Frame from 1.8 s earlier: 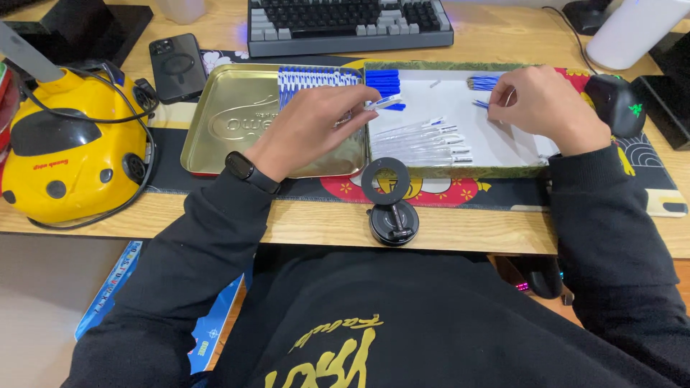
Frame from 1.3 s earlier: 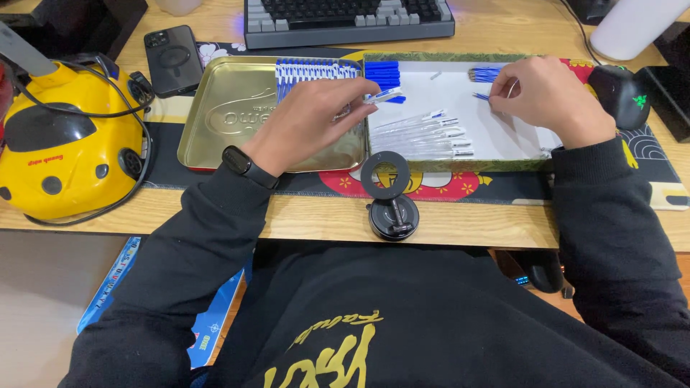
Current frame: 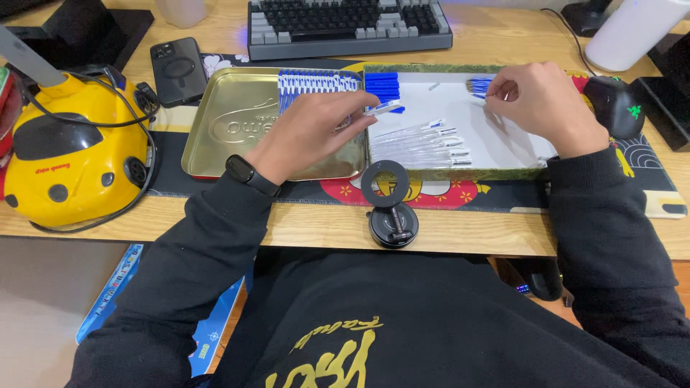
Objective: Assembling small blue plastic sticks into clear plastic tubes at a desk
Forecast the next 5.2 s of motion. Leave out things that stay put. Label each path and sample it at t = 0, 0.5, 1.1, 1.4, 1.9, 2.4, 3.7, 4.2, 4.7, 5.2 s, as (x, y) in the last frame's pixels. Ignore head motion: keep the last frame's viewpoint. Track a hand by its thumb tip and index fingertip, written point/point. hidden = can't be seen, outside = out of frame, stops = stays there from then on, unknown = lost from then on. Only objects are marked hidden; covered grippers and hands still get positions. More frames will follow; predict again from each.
clear pen barrel with white clip: (368, 113) (367, 112) (369, 111) (369, 110) (372, 109) (374, 115) (356, 110) (355, 112) (355, 111) (352, 107)
thin blue ink refill: (484, 97) (487, 83) (451, 91) (452, 97) (466, 82) (446, 100) hidden hidden hidden hidden
left hand: (373, 124)/(376, 109) (373, 126)/(376, 109) (374, 126)/(377, 106) (375, 124)/(379, 102) (376, 123)/(382, 100) (377, 121)/(396, 105) (366, 111)/(401, 72) (368, 112)/(394, 80) (368, 112)/(395, 78) (364, 105)/(391, 86)
right hand: (497, 102)/(494, 102) (485, 87)/(472, 77) (423, 102)/(403, 111) (425, 102)/(403, 103) (427, 90)/(413, 95) (415, 113)/(402, 101) (387, 117)/(381, 107) (397, 110)/(390, 103) (397, 91)/(398, 89) (387, 99)/(374, 98)

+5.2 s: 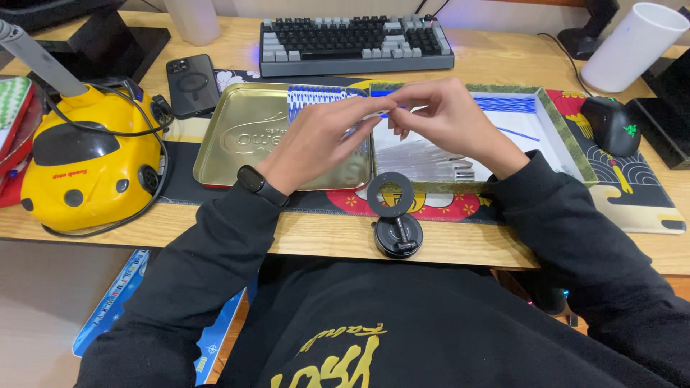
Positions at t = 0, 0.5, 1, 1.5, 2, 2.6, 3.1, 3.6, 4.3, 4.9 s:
clear pen barrel with white clip: (361, 122) (352, 113) (350, 114) (350, 114) (348, 116) (350, 115) (351, 116) (349, 117) (354, 122) (354, 123)
blue plastic pen plunger: (392, 108) (388, 97) (403, 88) (400, 90) (400, 91) (398, 94) (397, 98) (391, 99) (392, 106) (391, 108)
left hand: (372, 120)/(398, 103) (373, 113)/(382, 99) (372, 111)/(378, 98) (371, 111)/(377, 96) (370, 112)/(379, 93) (372, 113)/(373, 99) (375, 115)/(380, 97) (376, 116)/(375, 102) (379, 125)/(385, 102) (380, 123)/(381, 110)
right hand: (393, 115)/(381, 113) (394, 101)/(386, 107) (404, 87)/(397, 90) (400, 88)/(394, 91) (399, 91)/(390, 94) (396, 98)/(386, 94) (394, 101)/(386, 98) (402, 93)/(397, 114) (396, 107)/(384, 121) (393, 109)/(385, 127)

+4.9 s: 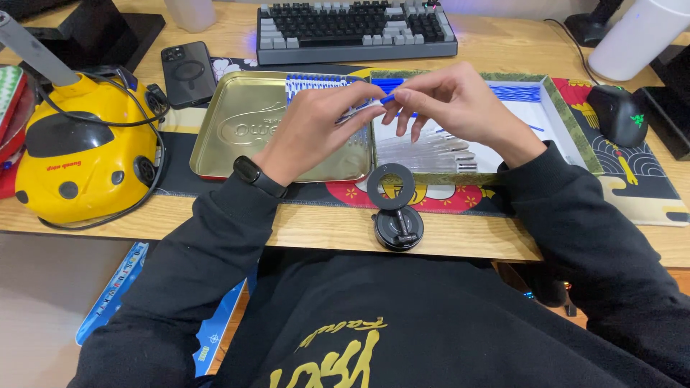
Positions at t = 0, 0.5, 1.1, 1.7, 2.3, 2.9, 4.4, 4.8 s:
clear pen barrel with white clip: (354, 112) (350, 102) (353, 105) (352, 102) (351, 102) (354, 107) (349, 98) (358, 102)
left hand: (380, 113)/(382, 99) (377, 100)/(373, 93) (380, 105)/(384, 95) (376, 104)/(379, 92) (373, 102)/(377, 90) (377, 108)/(381, 95) (368, 96)/(374, 92) (373, 102)/(382, 92)
right hand: (394, 98)/(385, 117) (395, 93)/(378, 96) (398, 94)/(393, 115) (407, 74)/(395, 105) (402, 80)/(390, 100) (396, 85)/(387, 114) (405, 86)/(376, 97) (390, 97)/(378, 101)

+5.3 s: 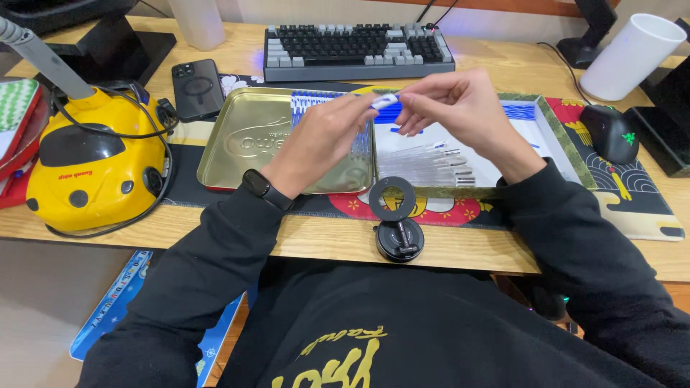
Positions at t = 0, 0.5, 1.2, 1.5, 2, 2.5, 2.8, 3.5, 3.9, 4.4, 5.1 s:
clear pen barrel with white clip: (369, 109) (271, 83) (279, 117) (283, 117) (293, 117) (297, 116) (298, 117) (297, 115) (300, 117) (290, 117) (290, 117)
blue plastic pen plunger: (392, 97) (280, 59) hidden hidden hidden hidden hidden hidden hidden hidden hidden
clear pen barrel with white clip: hidden (412, 149) (412, 149) (412, 149) (412, 149) (412, 149) (412, 149) (417, 149) (417, 146) (407, 114) (390, 121)
left hand: (372, 118)/(383, 99) (276, 77)/(266, 102) (284, 115)/(268, 118) (284, 107)/(270, 113) (298, 103)/(283, 121) (304, 107)/(286, 128) (303, 107)/(287, 130) (300, 109)/(295, 101) (304, 108)/(301, 98) (374, 123)/(378, 114) (378, 126)/(383, 127)
right hand: (401, 101)/(393, 104) (468, 100)/(470, 121) (459, 113)/(464, 134) (460, 114)/(462, 134) (455, 122)/(459, 138) (453, 125)/(453, 140) (466, 116)/(468, 131) (456, 143)/(449, 140) (456, 149)/(452, 143) (445, 122)/(448, 120) (455, 128)/(428, 110)

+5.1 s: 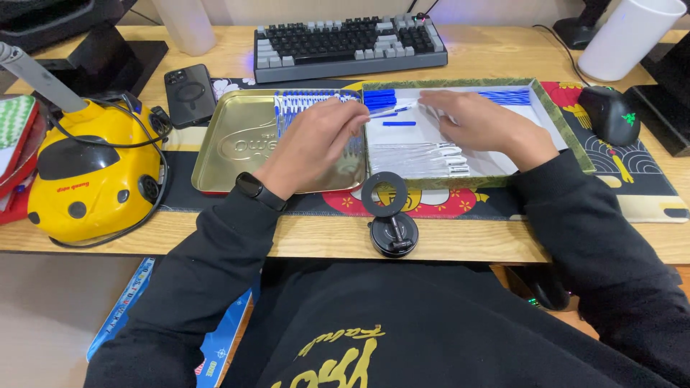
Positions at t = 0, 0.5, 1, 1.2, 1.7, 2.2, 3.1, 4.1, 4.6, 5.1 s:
thin blue ink refill: hidden hidden hidden hidden hidden hidden (485, 120) (514, 77) (498, 78) (457, 93)
right hand: (446, 118)/(419, 101) (457, 121)/(451, 117) (428, 105)/(423, 106) (428, 100)/(419, 93) (430, 92)/(423, 83) (424, 102)/(415, 93) (490, 117)/(487, 110) (518, 91)/(510, 71) (463, 80)/(465, 86) (462, 71)/(420, 98)

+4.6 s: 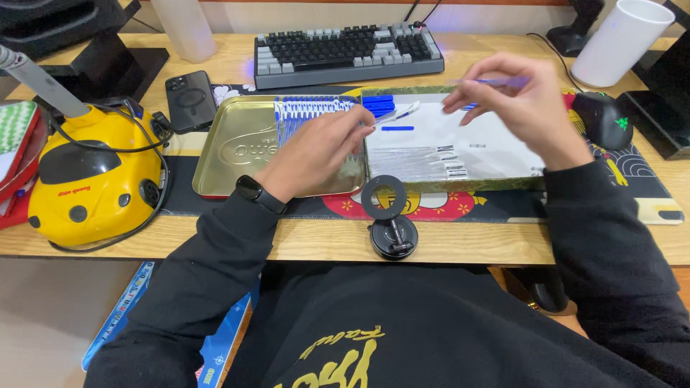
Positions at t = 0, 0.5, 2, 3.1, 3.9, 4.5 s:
thin blue ink refill: (494, 83) (454, 98) (445, 105) hidden hidden hidden
right hand: (460, 85)/(462, 91) (459, 77)/(419, 103) (418, 117)/(402, 106) (396, 157)/(397, 151) (395, 130)/(396, 120) (414, 136)/(404, 124)

